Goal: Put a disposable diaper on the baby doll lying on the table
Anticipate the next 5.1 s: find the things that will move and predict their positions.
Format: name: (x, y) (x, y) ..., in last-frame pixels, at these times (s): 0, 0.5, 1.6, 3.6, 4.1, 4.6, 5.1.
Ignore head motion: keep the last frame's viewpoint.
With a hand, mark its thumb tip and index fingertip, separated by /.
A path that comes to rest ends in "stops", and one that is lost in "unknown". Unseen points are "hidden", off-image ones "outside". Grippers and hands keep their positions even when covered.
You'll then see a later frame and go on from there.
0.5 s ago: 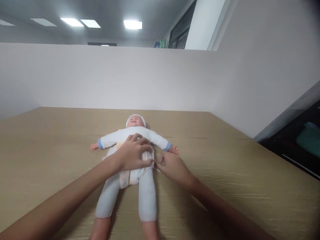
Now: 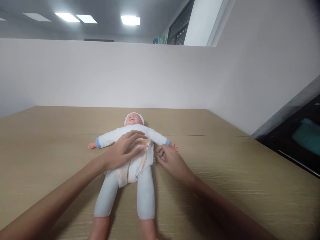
white disposable diaper with orange print: (134, 164) (130, 159) (132, 159) (132, 162) (134, 163) (130, 194) (132, 156)
left hand: (143, 148)/(149, 141) (110, 158)/(114, 145) (117, 151)/(119, 148) (118, 155)/(119, 151) (120, 148)/(118, 147) (105, 205)/(105, 202) (121, 137)/(117, 145)
right hand: (158, 155)/(158, 155) (150, 156)/(147, 147) (145, 157)/(143, 146) (149, 159)/(145, 155) (153, 145)/(154, 153) (152, 199)/(158, 197) (145, 139)/(148, 143)

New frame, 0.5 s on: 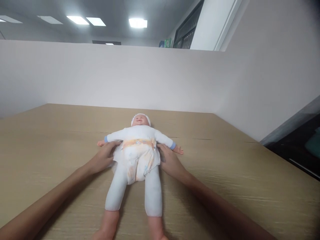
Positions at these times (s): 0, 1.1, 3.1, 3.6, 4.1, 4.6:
white disposable diaper with orange print: (137, 159) (139, 158) (139, 162) (141, 163) (141, 191) (140, 156)
left hand: (118, 156)/(122, 144) (125, 150)/(126, 147) (125, 154)/(126, 150) (128, 147)/(126, 146) (118, 199)/(119, 196) (130, 137)/(125, 144)
right hand: (156, 156)/(153, 148) (152, 157)/(150, 147) (156, 160)/(152, 155) (161, 146)/(161, 154) (162, 196)/(168, 194) (152, 140)/(155, 144)

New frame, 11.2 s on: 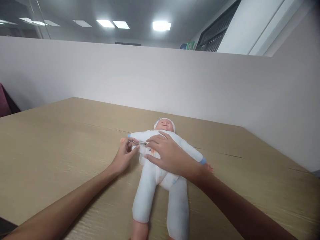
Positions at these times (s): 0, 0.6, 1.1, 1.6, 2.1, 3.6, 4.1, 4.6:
white disposable diaper with orange print: (162, 169) (161, 165) (162, 167) (161, 167) (172, 164) (165, 164) (164, 166) (165, 168)
left hand: (139, 145)/(138, 142) (153, 145)/(151, 143) (157, 144)/(155, 143) (161, 148)/(151, 144) (163, 170)/(158, 173) (161, 183)/(152, 178) (159, 178)/(149, 171) (158, 179)/(153, 181)

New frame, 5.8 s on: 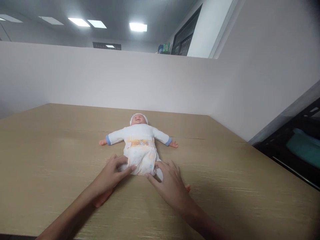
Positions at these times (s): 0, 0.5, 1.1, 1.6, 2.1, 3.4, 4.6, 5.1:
left hand: (136, 165)/(135, 171) (136, 166)/(136, 170) (134, 158)/(135, 165) (134, 157)/(138, 161) (131, 154)/(134, 162) (133, 169)/(131, 170) (136, 167)/(132, 169) (136, 165)/(131, 169)
right hand: (149, 174)/(152, 171) (146, 173)/(150, 174) (147, 163)/(148, 167) (147, 162)/(149, 167) (151, 154)/(151, 166) (148, 171)/(149, 171) (146, 170)/(145, 167) (146, 168)/(145, 166)

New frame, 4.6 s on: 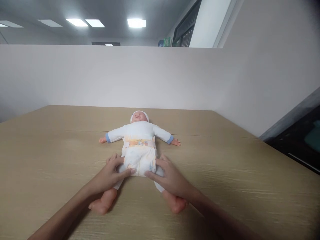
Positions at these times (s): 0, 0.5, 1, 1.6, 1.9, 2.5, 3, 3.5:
right hand: (146, 172)/(146, 168) (146, 169)/(145, 167) (147, 179)/(146, 169) (149, 179)/(152, 171) (149, 181)/(153, 173) (149, 173)/(157, 175) (153, 161)/(160, 172) (153, 161)/(159, 170)

